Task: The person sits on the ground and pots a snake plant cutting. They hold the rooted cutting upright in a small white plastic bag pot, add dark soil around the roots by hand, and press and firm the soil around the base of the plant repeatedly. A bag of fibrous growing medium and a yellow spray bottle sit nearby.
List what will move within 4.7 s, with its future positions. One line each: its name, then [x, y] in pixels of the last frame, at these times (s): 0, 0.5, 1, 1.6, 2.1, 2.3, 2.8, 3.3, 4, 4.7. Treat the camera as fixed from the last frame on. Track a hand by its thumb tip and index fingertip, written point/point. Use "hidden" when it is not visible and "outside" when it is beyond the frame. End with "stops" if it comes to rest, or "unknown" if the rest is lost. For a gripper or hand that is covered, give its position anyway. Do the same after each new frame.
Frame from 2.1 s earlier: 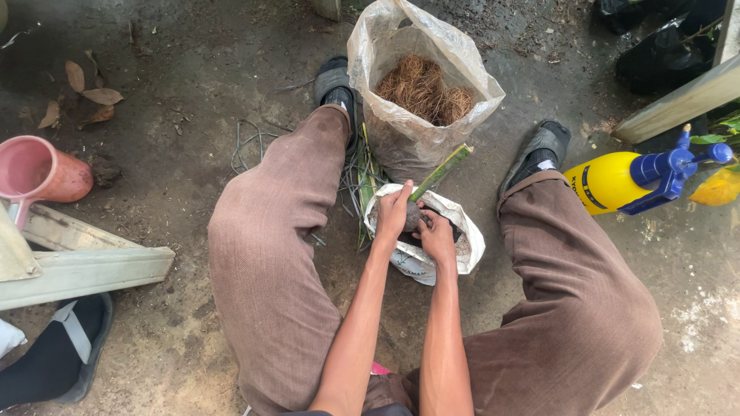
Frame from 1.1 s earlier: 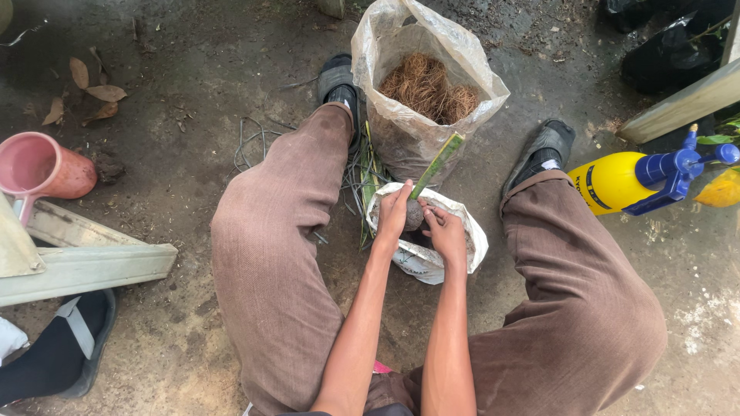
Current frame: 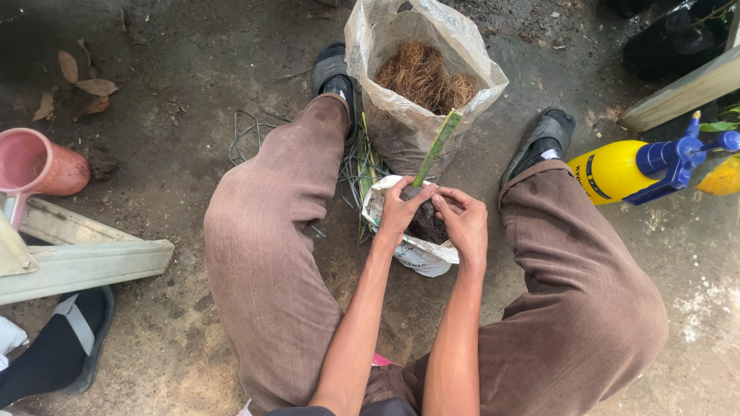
snake plant cutting with soil ball: [424, 173] [438, 179] [443, 183] [442, 179] [439, 180] [439, 182] stops
left hand: [432, 188]/[428, 186] [439, 197]/[438, 194] [441, 197]/[444, 197] [424, 178]/[436, 187] [422, 180]/[435, 189] [421, 179]/[436, 188] [417, 180]/[433, 190] [420, 177]/[435, 191] [452, 196]/[447, 196] [455, 199]/[455, 200]
right hand: [435, 196]/[436, 191] [456, 182]/[434, 180] [459, 184]/[430, 181] [448, 185]/[431, 184] [447, 184]/[422, 184] [447, 183]/[420, 185] [447, 189]/[428, 185] [441, 185]/[427, 183] [476, 191]/[441, 179] [465, 186]/[442, 180]

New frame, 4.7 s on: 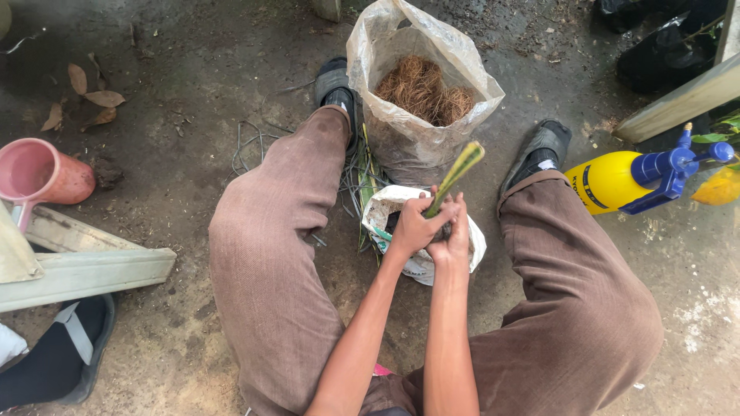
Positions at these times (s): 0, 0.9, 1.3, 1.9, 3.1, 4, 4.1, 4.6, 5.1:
snake plant cutting with soil ball: [442, 196] [420, 188] [416, 185] [415, 187] [434, 182] [444, 197] [442, 194] [434, 193] [429, 191]
left hand: [454, 209]/[454, 211] [439, 192]/[443, 204] [442, 198]/[441, 200] [439, 199]/[439, 201] [460, 200]/[451, 201] [470, 223]/[459, 223] [469, 220]/[460, 220] [464, 222]/[455, 216] [465, 214]/[451, 211]
right hand: [463, 196]/[441, 190] [461, 196]/[443, 185] [466, 194]/[435, 183] [462, 192]/[434, 184] [477, 206]/[448, 191] [481, 219]/[452, 203] [479, 219]/[453, 203] [481, 215]/[447, 195] [490, 221]/[448, 192]

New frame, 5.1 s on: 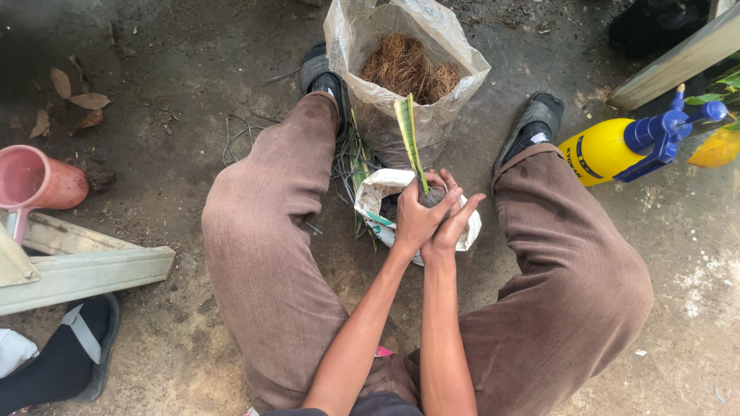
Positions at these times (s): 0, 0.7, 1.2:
right hand: [483, 199]/[440, 173] [472, 196]/[444, 203] [474, 200]/[441, 205]

